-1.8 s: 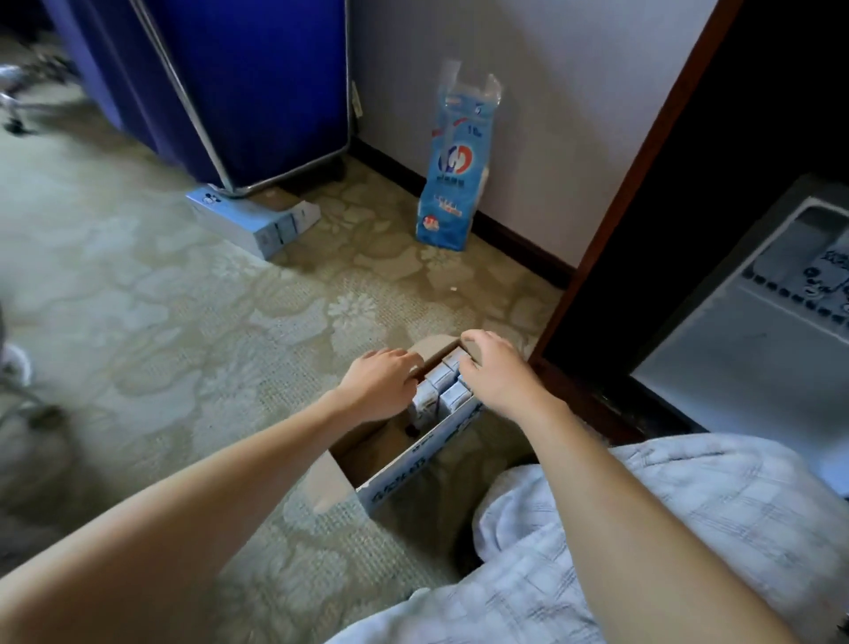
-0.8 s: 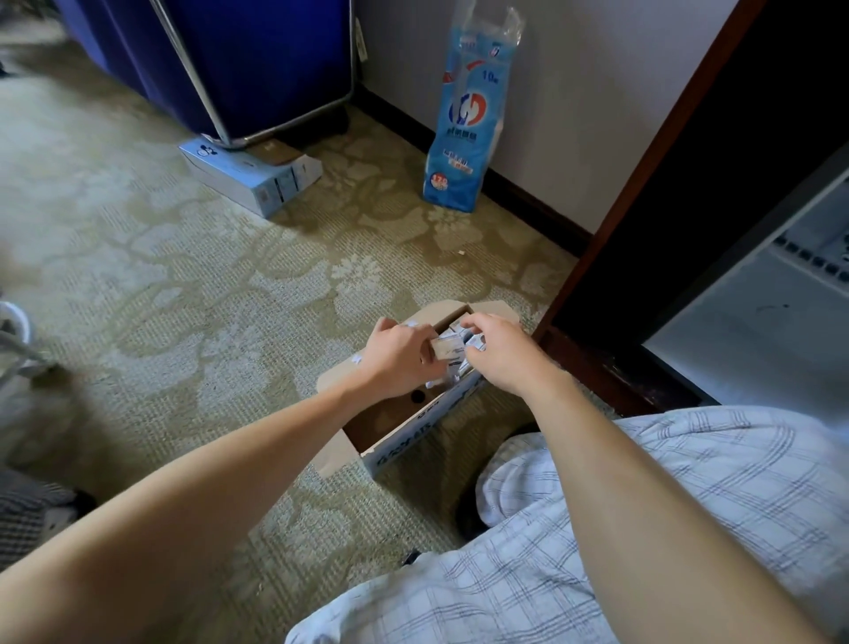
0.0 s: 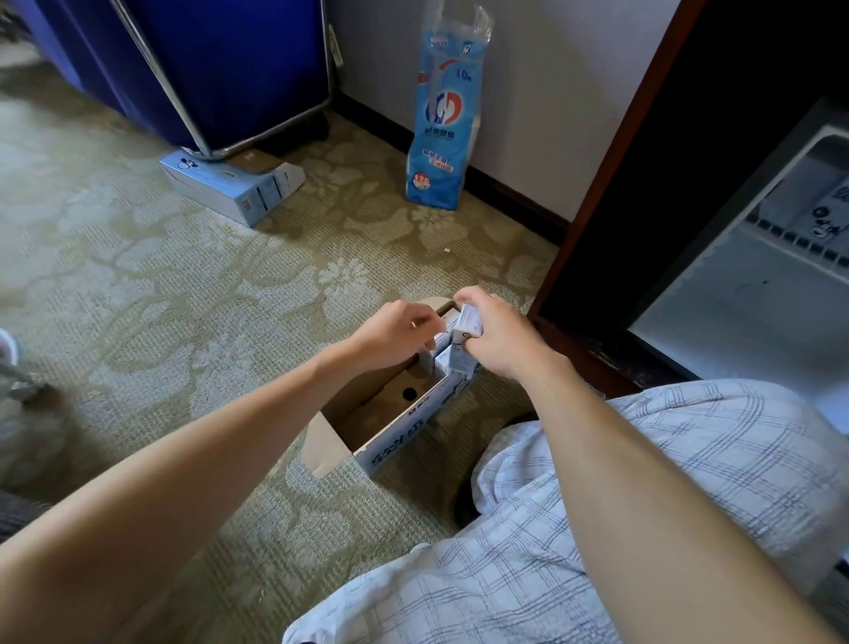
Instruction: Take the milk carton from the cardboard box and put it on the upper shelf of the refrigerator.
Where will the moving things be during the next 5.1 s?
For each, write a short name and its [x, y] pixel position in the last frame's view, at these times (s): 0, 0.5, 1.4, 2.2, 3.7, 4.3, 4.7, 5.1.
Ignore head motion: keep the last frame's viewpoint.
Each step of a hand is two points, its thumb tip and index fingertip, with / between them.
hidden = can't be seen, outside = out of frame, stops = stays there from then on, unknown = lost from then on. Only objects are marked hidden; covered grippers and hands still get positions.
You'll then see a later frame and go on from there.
small blue and white milk carton: [464, 337] [473, 352] [507, 316] outside [763, 325] [746, 312] [736, 303] [734, 302]
small blue and white milk carton: [436, 348] [449, 353] [440, 352] [724, 287] [747, 312] [724, 297] [716, 286] [716, 283]
left hand: [439, 322]/[439, 336] [445, 361]/[452, 345] [447, 339]/[431, 328] [740, 271]/[731, 250] [732, 312]/[752, 285] [706, 304]/[715, 294] [699, 297]/[693, 290] [705, 298]/[696, 285]
right hand: [475, 339]/[455, 296] [470, 339]/[478, 330] [525, 304]/[509, 285] outside [766, 326]/[775, 298] [749, 312]/[758, 302] [737, 302]/[755, 291] [734, 301]/[751, 289]

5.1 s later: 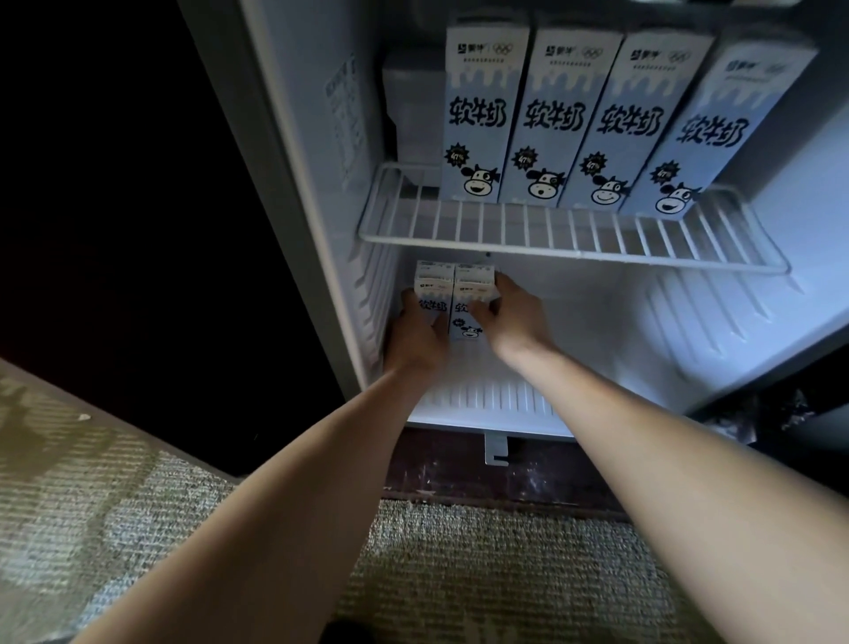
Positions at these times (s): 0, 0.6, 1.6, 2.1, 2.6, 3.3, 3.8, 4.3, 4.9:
left hand: [438, 315]/[420, 301] [456, 381]/[427, 336] unknown
right hand: [471, 301]/[481, 271] [488, 355]/[499, 324] unknown

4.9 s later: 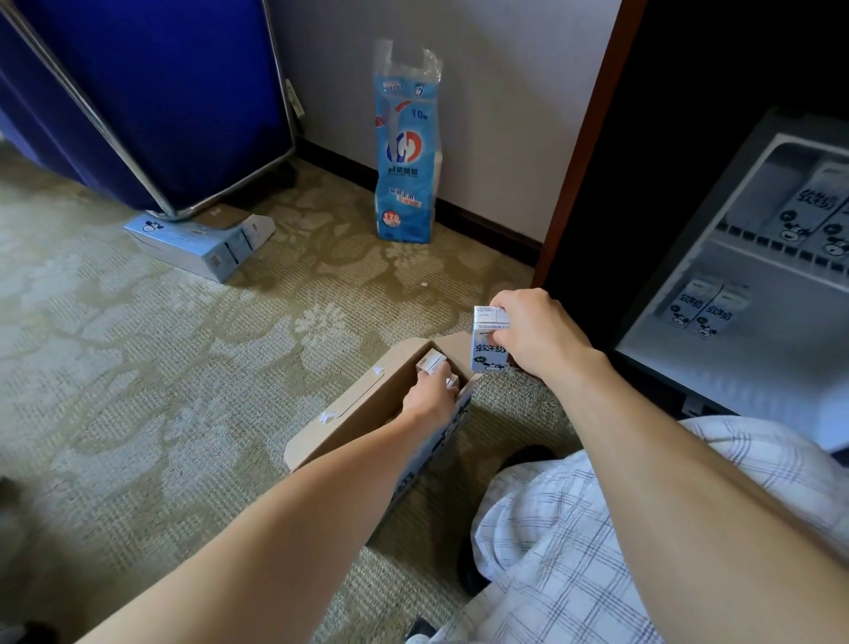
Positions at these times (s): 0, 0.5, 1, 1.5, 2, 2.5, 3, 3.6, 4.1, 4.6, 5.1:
small blue and white milk carton: [490, 339] [487, 347] [506, 338] [677, 293] [837, 337] [793, 354] [765, 336] [753, 326] [750, 322] [759, 318] [759, 318]
small blue and white milk carton: [451, 382] [442, 386] [450, 357] [585, 285] [746, 310] [733, 342] [711, 336] [710, 337] [709, 336] [725, 339] [767, 356]
left hand: [451, 388]/[448, 381] [449, 392]/[439, 372] [455, 349]/[452, 315] [601, 273]/[612, 236] [773, 297]/[786, 266] [743, 337]/[758, 317] [716, 334]/[730, 315] [710, 328]/[730, 312] [708, 329]/[729, 311] [728, 334]/[736, 321] [769, 348]/[774, 334]
right hand: [495, 330]/[498, 315] [492, 334]/[494, 322] [513, 325]/[515, 314] [692, 284]/[693, 275] outside [817, 347]/[824, 343] [774, 331]/[786, 313] [775, 323]/[766, 309] [772, 316]/[770, 293] [781, 327]/[786, 300] [778, 351]/[779, 331]

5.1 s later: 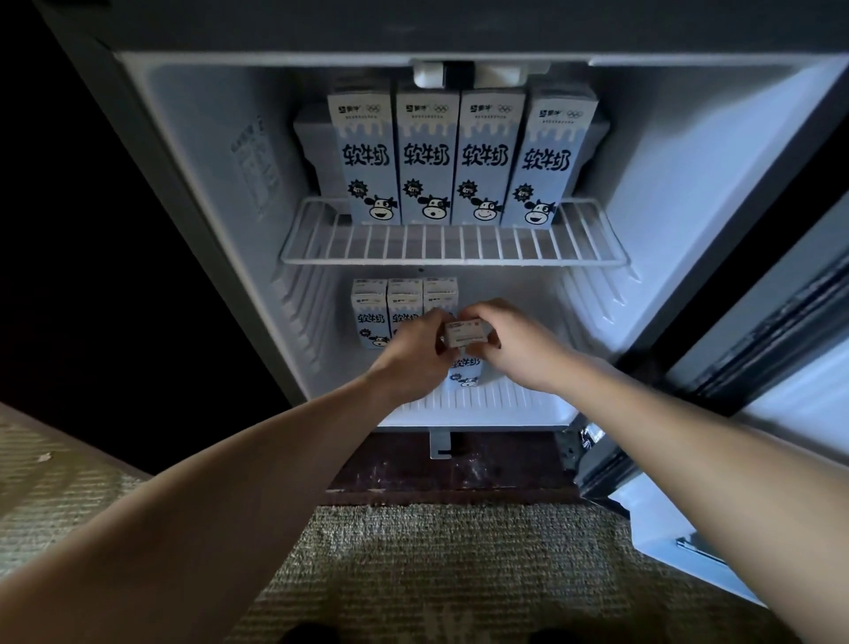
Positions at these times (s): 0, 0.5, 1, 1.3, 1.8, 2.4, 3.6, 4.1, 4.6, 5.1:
small blue and white milk carton: [466, 352] [485, 316] [473, 311] stops
small blue and white milk carton: outside outside outside outside outside outside outside outside outside [383, 368]
left hand: [459, 347]/[457, 325] [410, 384]/[411, 353] [415, 396]/[416, 363] [417, 391]/[419, 355] [426, 411]/[440, 365] [56, 560]/[121, 427] outside outside outside [373, 447]/[336, 417]
right hand: [469, 344]/[461, 318] [505, 300]/[492, 282] [492, 287]/[474, 283] [488, 304]/[481, 272] [478, 344]/[478, 303] [3, 448]/[50, 305] outside outside outside [386, 368]/[353, 313]

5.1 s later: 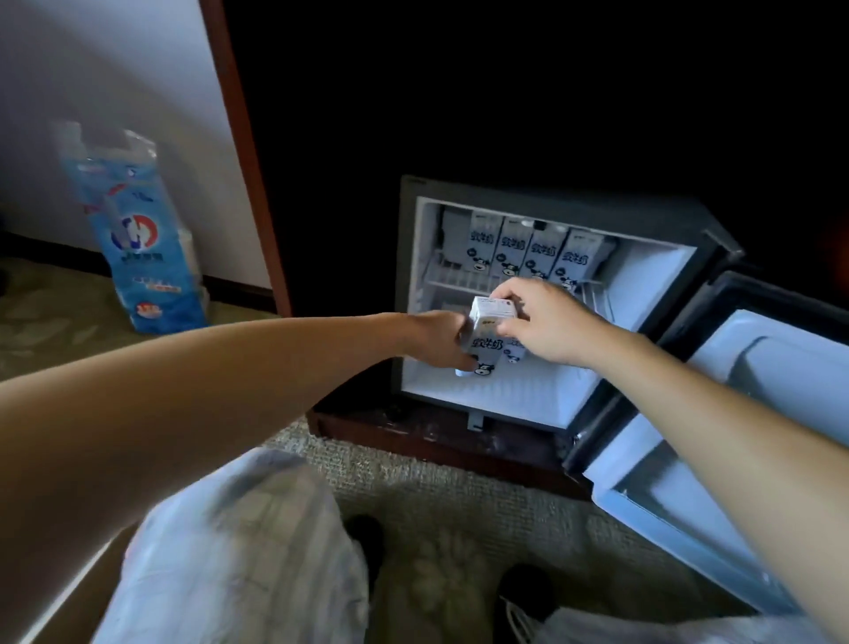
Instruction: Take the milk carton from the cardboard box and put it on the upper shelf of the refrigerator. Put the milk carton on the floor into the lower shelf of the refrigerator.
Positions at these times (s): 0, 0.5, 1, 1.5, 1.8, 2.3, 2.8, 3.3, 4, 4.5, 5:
small blue and white milk carton: [484, 336] [505, 370] [544, 362] [542, 349] stops
left hand: [478, 363]/[463, 349] [499, 386]/[489, 373] [491, 379]/[496, 358] [504, 379]/[510, 355] [499, 381]/[505, 359] [497, 384]/[504, 361] [506, 372]/[521, 341] [629, 409]/[650, 355] outside outside outside
right hand: [497, 326]/[489, 305] [514, 357]/[514, 341] [553, 352]/[556, 343] [565, 341]/[558, 340] [563, 339]/[554, 337] [555, 345]/[549, 328] [552, 358]/[545, 332] [709, 422]/[702, 386] outside outside outside

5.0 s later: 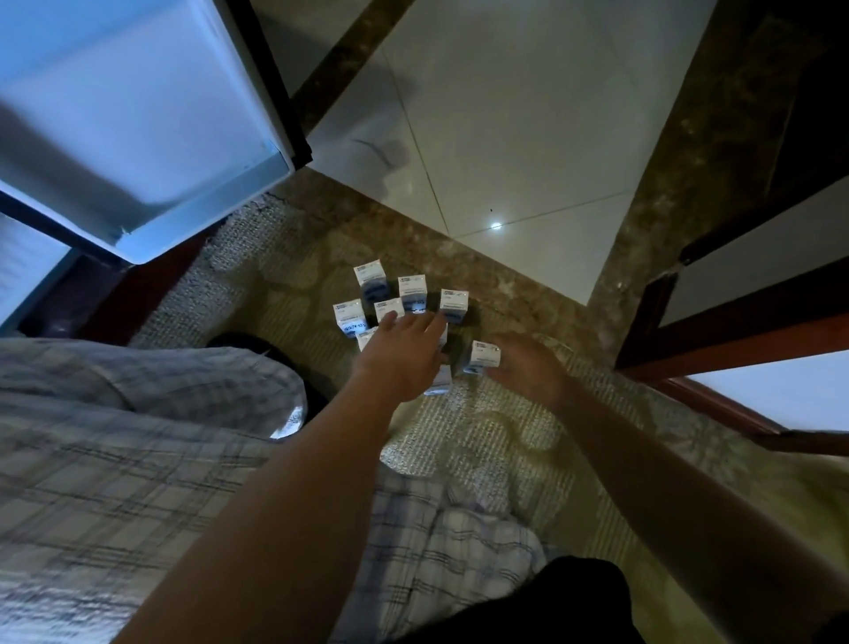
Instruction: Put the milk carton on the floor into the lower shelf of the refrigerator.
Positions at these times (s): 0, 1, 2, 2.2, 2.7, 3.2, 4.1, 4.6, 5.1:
tall blue and white milk carton: [442, 335] [412, 338] [385, 311] [334, 257] outside outside outside outside outside
tall blue and white milk carton: [483, 357] [429, 343] [442, 333] [404, 277] outside outside outside outside outside
left hand: [439, 350]/[443, 308] [419, 341]/[406, 318] [388, 307]/[365, 285] [338, 255]/[314, 221] outside outside outside outside outside
right hand: [487, 373]/[488, 342] [452, 362]/[443, 330] [453, 336]/[443, 301] [428, 279]/[416, 234] [50, 51]/outside outside outside outside outside

